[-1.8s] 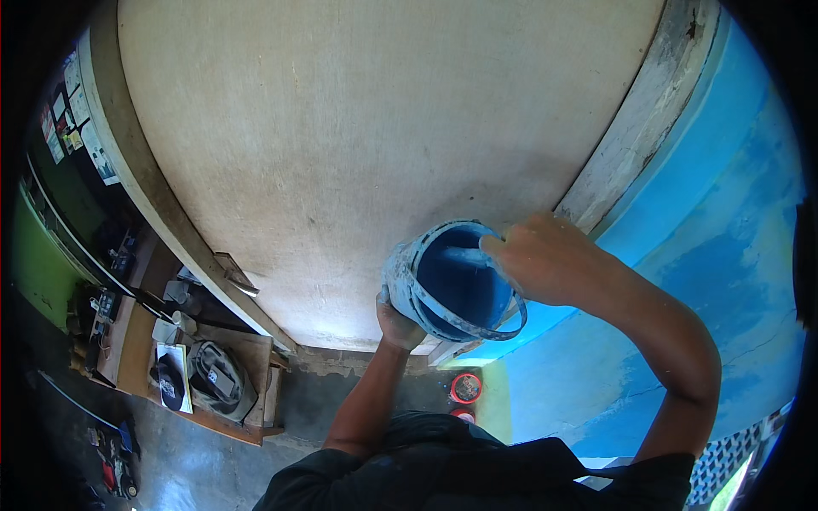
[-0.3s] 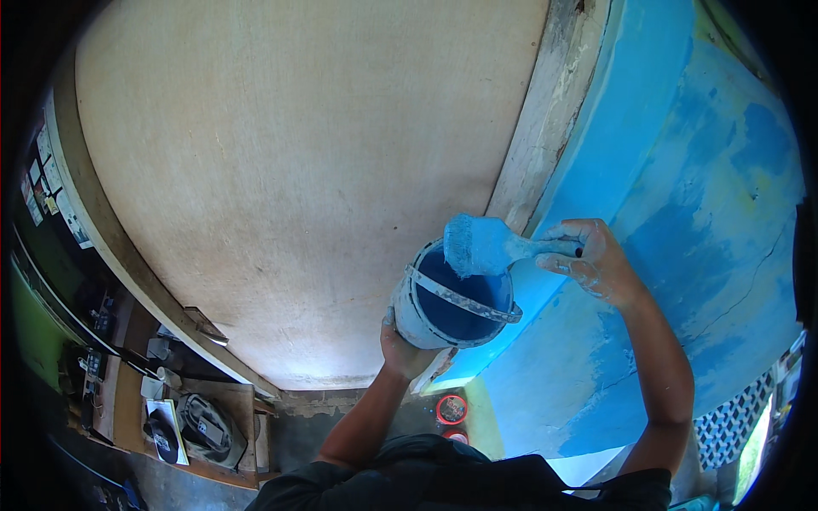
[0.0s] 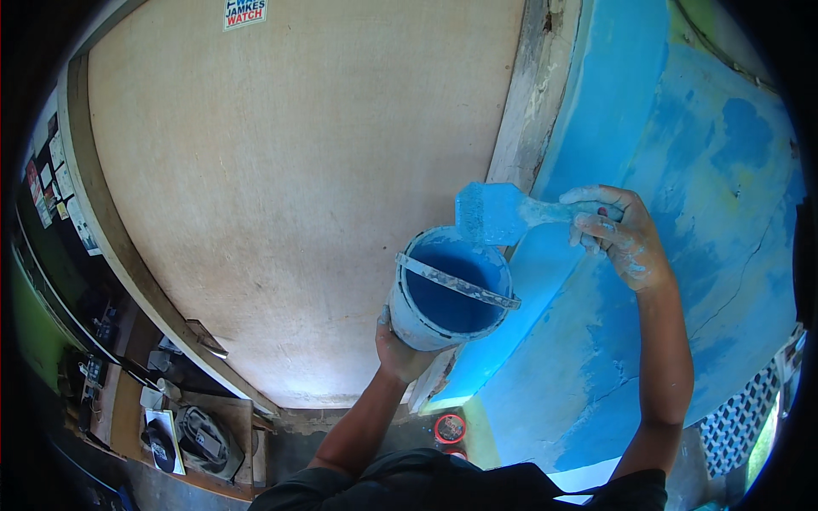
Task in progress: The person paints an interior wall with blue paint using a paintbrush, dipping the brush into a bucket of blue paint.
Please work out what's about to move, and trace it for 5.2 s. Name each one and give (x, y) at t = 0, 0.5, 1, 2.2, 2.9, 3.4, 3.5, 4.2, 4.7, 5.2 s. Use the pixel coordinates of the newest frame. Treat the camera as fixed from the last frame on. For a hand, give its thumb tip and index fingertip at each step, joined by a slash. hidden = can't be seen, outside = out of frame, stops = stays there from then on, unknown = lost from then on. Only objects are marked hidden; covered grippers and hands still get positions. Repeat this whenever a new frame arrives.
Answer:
paint-stained blue bucket: (450, 289) (461, 273) (494, 231) (517, 208) (500, 205) (507, 207) (507, 210) (500, 223) (496, 211) (482, 212)
blue-coated paintbrush: (527, 213) (562, 210) (650, 151) (645, 154) (617, 137) (597, 129) (602, 128) (669, 69) (644, 98) (627, 122)
left hand: (382, 305)/(427, 282) (404, 293)/(452, 271) (439, 260)/(485, 233) (458, 237)/(503, 212) (438, 232)/(486, 214) (436, 235)/(489, 218) (434, 235)/(488, 219) (437, 251)/(486, 230) (431, 245)/(481, 215) (418, 251)/(469, 218)
right hand: (576, 218)/(567, 204) (589, 222)/(591, 198) (661, 172)/(659, 145) (660, 166)/(657, 144) (642, 143)/(639, 128) (615, 144)/(614, 122) (623, 144)/(623, 123) (675, 88)/(680, 75) (646, 117)/(646, 94) (636, 142)/(630, 122)

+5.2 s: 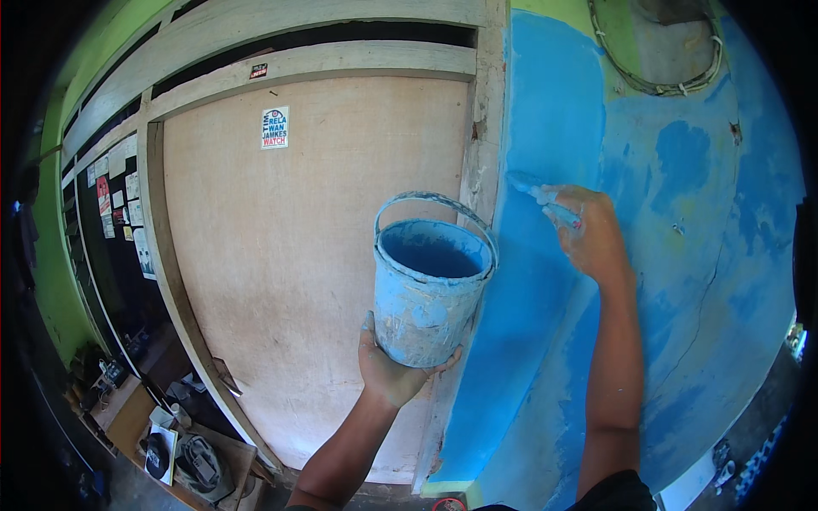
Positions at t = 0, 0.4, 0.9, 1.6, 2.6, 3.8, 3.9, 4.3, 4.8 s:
paint-stained blue bucket: (428, 291) (430, 295) (430, 299) (423, 348) (410, 497) outside outside outside outside
blue-coated paintbrush: (543, 197) (526, 193) (525, 197) (517, 284) (483, 498) outside outside outside outside
left hand: (375, 316)/(421, 296) (379, 320)/(424, 300) (382, 324)/(423, 305) (386, 371)/(419, 351) outside/(387, 488) outside outside outside outside
right hand: (557, 212)/(545, 196) (541, 216)/(528, 195) (529, 225)/(524, 207) (518, 309)/(515, 292) (506, 495)/(500, 480) outside outside outside outside

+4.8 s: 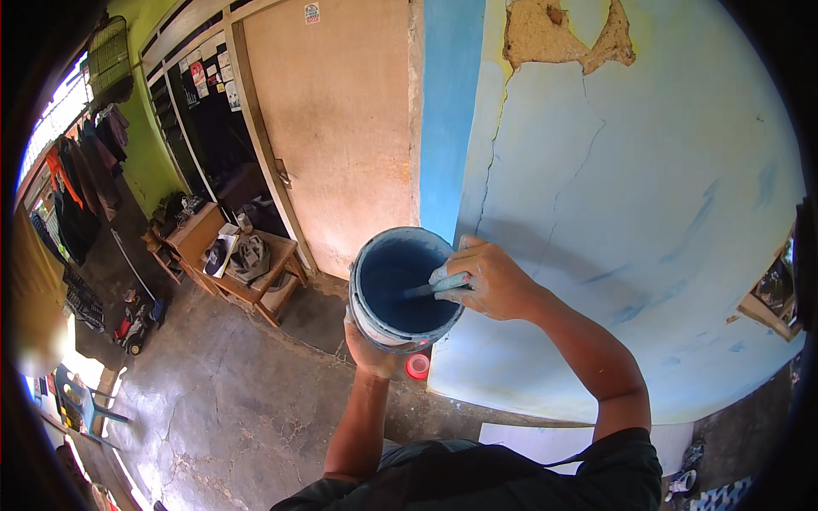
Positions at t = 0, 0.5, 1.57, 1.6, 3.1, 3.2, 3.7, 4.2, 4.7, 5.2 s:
paint-stained blue bucket: (404, 290) (425, 312) (432, 324) (433, 321) (396, 319) (396, 320) (380, 321) (394, 313) (382, 309) (377, 311)
blue-coated paintbrush: (435, 286) (481, 287) (470, 332) (475, 328) (502, 266) (533, 213) (480, 296) (557, 161) (554, 157) (482, 291)
left hand: (352, 312)/(378, 279) (363, 333)/(404, 301) (375, 345)/(415, 319) (378, 343)/(417, 315) (393, 358)/(388, 317) (406, 362)/(383, 315) (398, 372)/(372, 317) (413, 363)/(376, 312) (336, 332)/(362, 307) (332, 338)/(355, 316)
right hand: (447, 300)/(437, 281) (503, 306)/(500, 279) (487, 359)/(476, 336) (492, 352)/(482, 328) (515, 287)/(506, 264) (543, 240)/(534, 217) (496, 305)/(489, 291) (544, 215)/(540, 192) (550, 200)/(546, 171) (491, 311)/(483, 297)

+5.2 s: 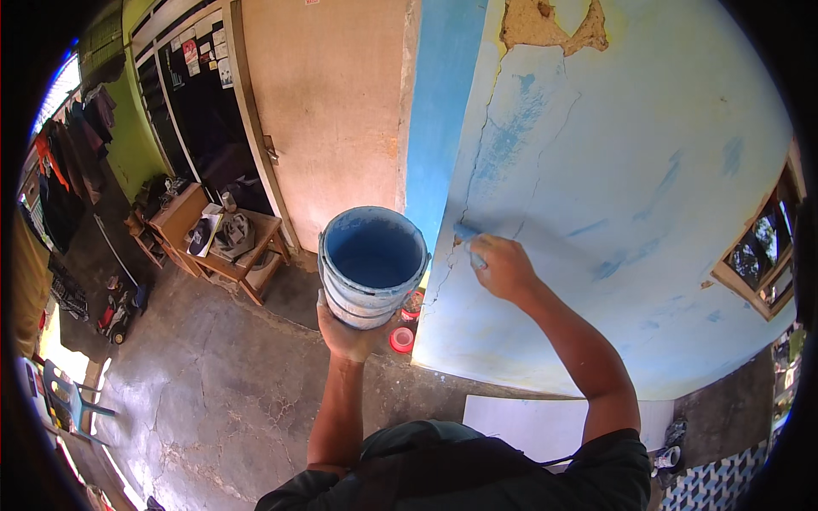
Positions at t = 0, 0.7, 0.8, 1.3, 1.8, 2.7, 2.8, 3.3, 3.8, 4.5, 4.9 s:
paint-stained blue bucket: (372, 266) (370, 294) (367, 307) (335, 330) (324, 337) (326, 329) (329, 326) (347, 319) (369, 310) (539, 151) (533, 89)
blue-coated paintbrush: (470, 243) (457, 258) (453, 260) (360, 316) (347, 329) (373, 300) (379, 295) (383, 298) (408, 245) (652, 67) outside
left hand: (329, 293)/(351, 272) (319, 308)/(346, 282) (313, 314)/(337, 291) (282, 340)/(302, 319) (268, 344)/(286, 323) (276, 343)/(293, 320) (280, 342)/(297, 319) unknown
right hand: (479, 262)/(472, 248) (460, 271)/(462, 259) (457, 273)/(460, 263) (364, 323)/(365, 311) (343, 336)/(348, 325) (400, 292)/(398, 294) (407, 291)/(402, 295) (417, 293)/(400, 302) (447, 254)/(448, 242) (676, 110)/(692, 55) outside

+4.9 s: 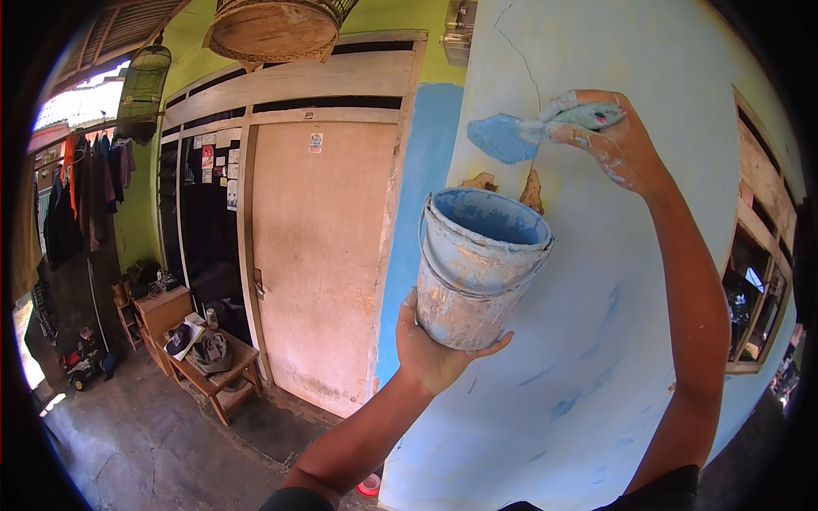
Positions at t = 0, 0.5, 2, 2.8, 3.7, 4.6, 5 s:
paint-stained blue bucket: (479, 267) (427, 281) (433, 304) (454, 315) (430, 313) (411, 307) (398, 304)
blue-coated paintbrush: (537, 129) (484, 154) (535, 153) (551, 144) (505, 182) (501, 84) (457, 154)
left hand: (421, 293)/(464, 272) (368, 307)/(410, 284) (373, 321)/(414, 301) (393, 332)/(434, 316) (377, 333)/(411, 314) (353, 328)/(392, 308) (344, 327)/(382, 307)
right hand: (549, 136)/(562, 104) (505, 170)/(487, 151) (548, 190)/(537, 168) (545, 161)/(551, 142) (518, 207)/(509, 183) (501, 90)/(502, 82) (466, 165)/(460, 154)

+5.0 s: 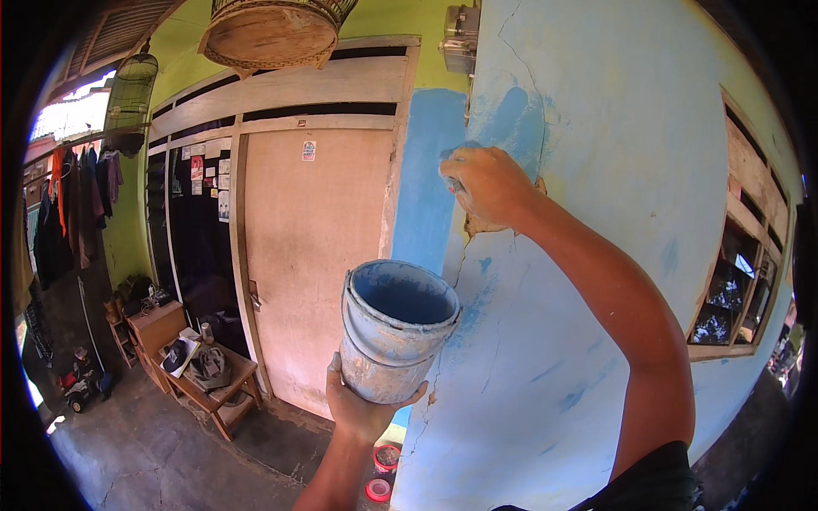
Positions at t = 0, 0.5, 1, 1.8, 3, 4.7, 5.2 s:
paint-stained blue bucket: (396, 330) (393, 330) (397, 336) (381, 328) (328, 315) (356, 330) (339, 363)
blue-coated paintbrush: (454, 169) (492, 164) (476, 174) (456, 178) (322, 289) (386, 323) (386, 389)
left hand: (342, 356)/(380, 332) (339, 357)/(378, 335) (342, 355)/(379, 338) (331, 337)/(364, 325) (295, 308)/(316, 304) (335, 315)/(354, 316) (338, 360)/(352, 365)
right hand: (463, 181)/(457, 168) (487, 202)/(481, 179) (484, 204)/(473, 185) (459, 191)/(458, 174) (329, 293)/(322, 289) (403, 328)/(394, 324) (384, 397)/(384, 392)

